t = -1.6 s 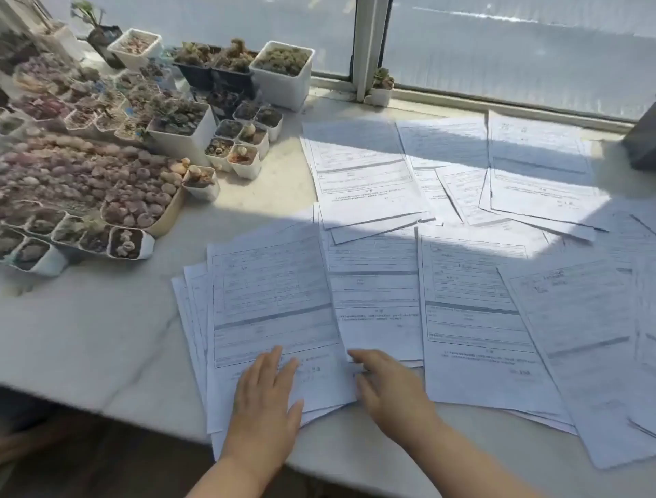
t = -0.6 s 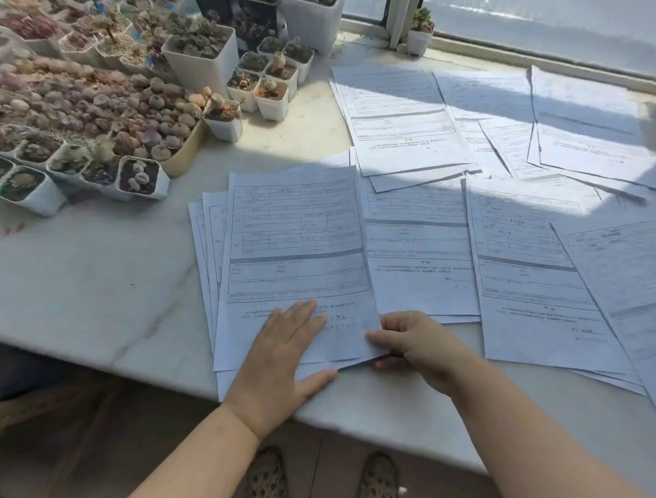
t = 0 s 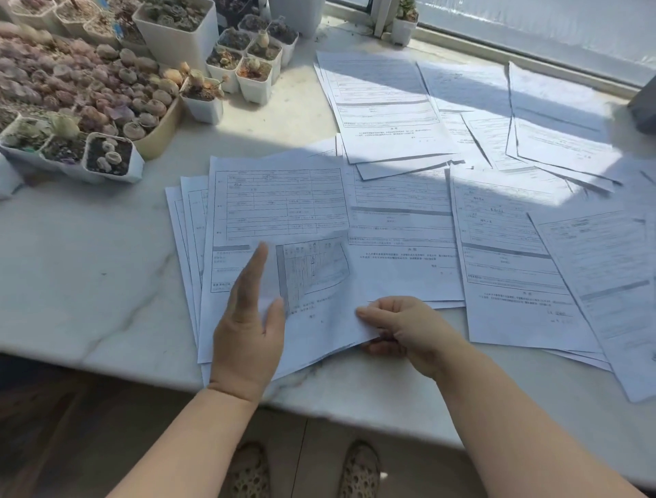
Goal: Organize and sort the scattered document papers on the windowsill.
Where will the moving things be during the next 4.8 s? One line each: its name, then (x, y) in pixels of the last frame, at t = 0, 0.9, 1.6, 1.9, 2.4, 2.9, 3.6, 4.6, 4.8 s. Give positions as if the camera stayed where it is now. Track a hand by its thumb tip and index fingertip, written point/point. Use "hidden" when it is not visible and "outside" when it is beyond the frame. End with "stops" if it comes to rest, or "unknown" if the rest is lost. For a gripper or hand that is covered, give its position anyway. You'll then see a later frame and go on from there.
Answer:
stack of printed forms: (279, 262) (271, 259) (274, 259) (273, 254) (248, 229) (279, 285) (245, 158) (234, 265) (227, 265)
left hand: (281, 295)/(269, 246) (316, 324)/(312, 301) (302, 323)/(275, 264) (332, 341)/(324, 317) (220, 265)/(229, 234) (293, 391)/(303, 382) (138, 215)/(137, 161) (162, 308)/(192, 283) (190, 303)/(212, 278)
right hand: (354, 311)/(359, 322) (339, 299)/(361, 314) (347, 305)/(360, 320) (336, 296)/(351, 311) (403, 276)/(386, 271) (332, 298)/(323, 290) (324, 216)/(313, 180) (286, 292)/(285, 268) (362, 302)/(356, 286)

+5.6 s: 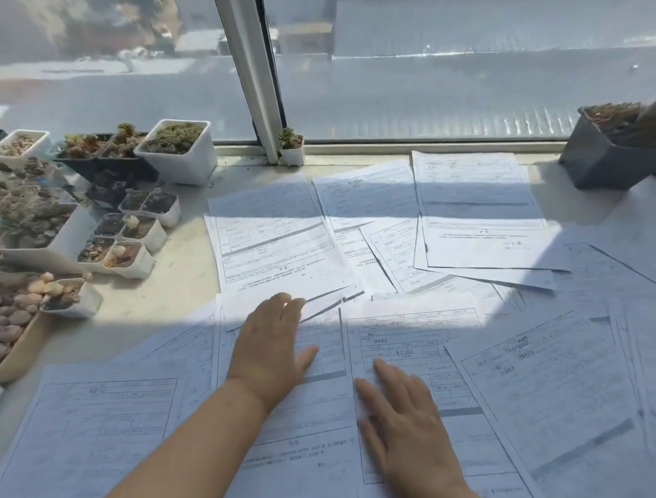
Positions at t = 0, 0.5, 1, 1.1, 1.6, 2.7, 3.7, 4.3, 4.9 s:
stack of printed forms: (97, 452) (97, 452) (97, 452) (97, 452) (97, 452) (97, 452) (53, 484) (87, 478) (117, 444)
thin stack of printed forms: (277, 246) (276, 236) (311, 359) (310, 382) (304, 407) (312, 417) outside hidden hidden
left hand: (313, 356)/(300, 309) (280, 307)/(285, 294) (289, 463)/(302, 456) outside/(306, 477) outside/(182, 492) outside outside outside (334, 481)/(333, 437)
right hand: (363, 412)/(360, 385) (368, 398)/(361, 375) (362, 373)/(371, 383) (371, 399)/(393, 411) (356, 447)/(377, 493) (340, 472)/(349, 461) outside outside (501, 484)/(464, 441)

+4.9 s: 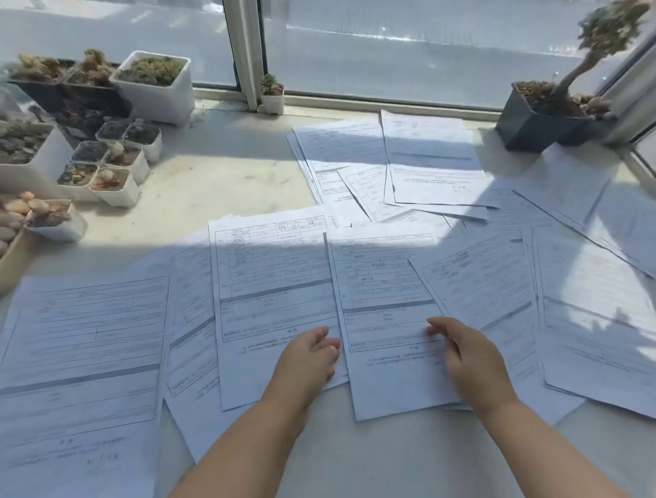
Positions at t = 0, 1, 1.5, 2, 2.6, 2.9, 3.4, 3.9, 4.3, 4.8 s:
bundle of printed forms: (390, 310) (377, 292) (388, 289) (406, 294) (406, 294) (406, 297) (409, 303) (410, 305) (412, 305) (416, 337)
left hand: (332, 352)/(327, 328) (347, 314)/(354, 307) (363, 311)/(369, 303) (393, 324)/(387, 284) (459, 426)/(455, 374) (459, 399)/(433, 355) (459, 408)/(437, 360) (432, 401)/(448, 352) (423, 354)/(434, 338) (437, 435)/(444, 426)
right hand: (451, 348)/(426, 324) (465, 357)/(476, 310) (487, 347)/(496, 336) (551, 419)/(536, 397) (529, 427)/(518, 399) (490, 442)/(481, 404) (472, 412)/(459, 377) (464, 413)/(455, 376) (529, 408)/(509, 380) (516, 491)/(488, 445)

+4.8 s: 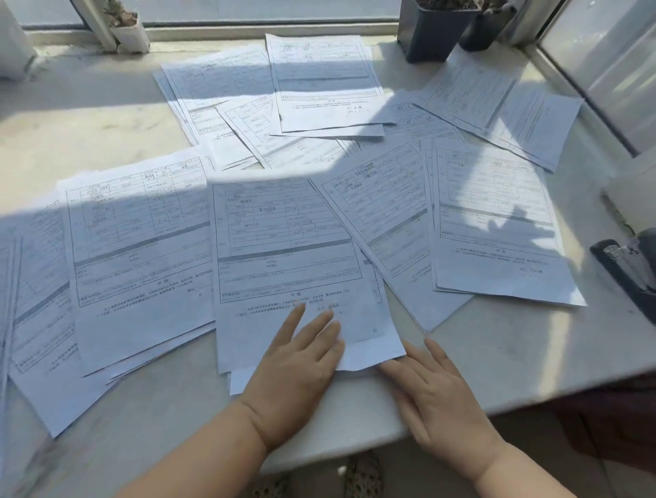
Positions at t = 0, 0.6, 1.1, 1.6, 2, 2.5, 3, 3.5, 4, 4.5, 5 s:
bundle of printed forms: (292, 265) (303, 304) (322, 307) (345, 320) (340, 320) (340, 320) (336, 316) (344, 323) (344, 321) (339, 318) (274, 300)
pile of printed forms: (144, 255) (144, 255) (157, 247) (165, 257) (162, 263) (163, 263) (148, 258) stops
left hand: (319, 358)/(331, 348) (365, 440)/(356, 408) (205, 345)/(166, 275) (178, 357)/(163, 331) (195, 351)/(183, 298) (197, 324)/(196, 315) (349, 466)/(348, 450) (340, 456)/(335, 436) (359, 420)/(346, 425) (319, 421)/(327, 407) unknown
right hand: (399, 394)/(371, 357) (418, 363)/(403, 355) (291, 414)/(296, 336) (316, 418)/(324, 340) (298, 348)/(290, 329) (336, 433)/(336, 380) (383, 441)/(367, 417) (427, 438)/(420, 444) (460, 384)/(413, 430) (399, 367)/(387, 354) unknown

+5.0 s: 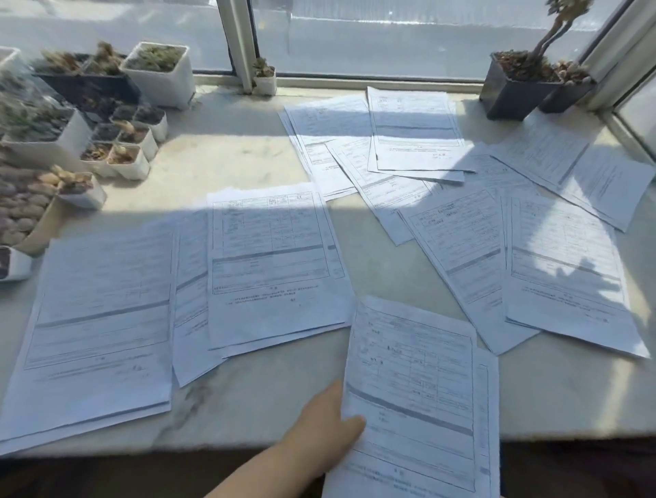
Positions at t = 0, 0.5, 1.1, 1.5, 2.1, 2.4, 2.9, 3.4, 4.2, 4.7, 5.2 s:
bundle of printed forms: (380, 303) (331, 278) (272, 221) (271, 222) (280, 231) (286, 236) (277, 231) (275, 235) (277, 235) (280, 237) (272, 229)
pile of printed forms: (275, 262) (275, 262) (275, 262) (275, 262) (294, 314) (304, 330) (297, 282) (291, 279) (295, 283) (292, 293) (293, 278)

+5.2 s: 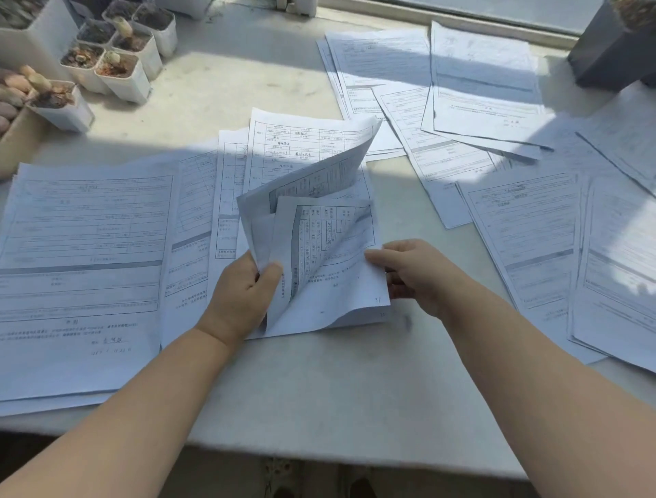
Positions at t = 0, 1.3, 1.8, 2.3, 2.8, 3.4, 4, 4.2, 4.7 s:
bundle of printed forms: (302, 190) (308, 202) (302, 191) (301, 190) (305, 197) (360, 185) (425, 116) (415, 173) (406, 166)
pile of printed forms: (313, 252) (310, 257) (309, 248) (303, 241) (305, 240) (351, 308) (395, 142) (405, 178) (400, 169)
left hand: (281, 260)/(274, 283) (321, 296)/(306, 250) (285, 265)/(295, 261) (280, 264)/(284, 273) (290, 268)/(294, 271) (255, 271)/(214, 237) (327, 183)/(329, 136) (361, 194)/(359, 151) (355, 189)/(360, 182)
right hand: (364, 254)/(360, 267) (337, 249)/(354, 272) (351, 255)/(356, 270) (395, 250)/(390, 258) (347, 249)/(343, 262) (402, 233)/(400, 226) (500, 185)/(482, 146) (454, 194)/(446, 157) (437, 207)/(431, 205)

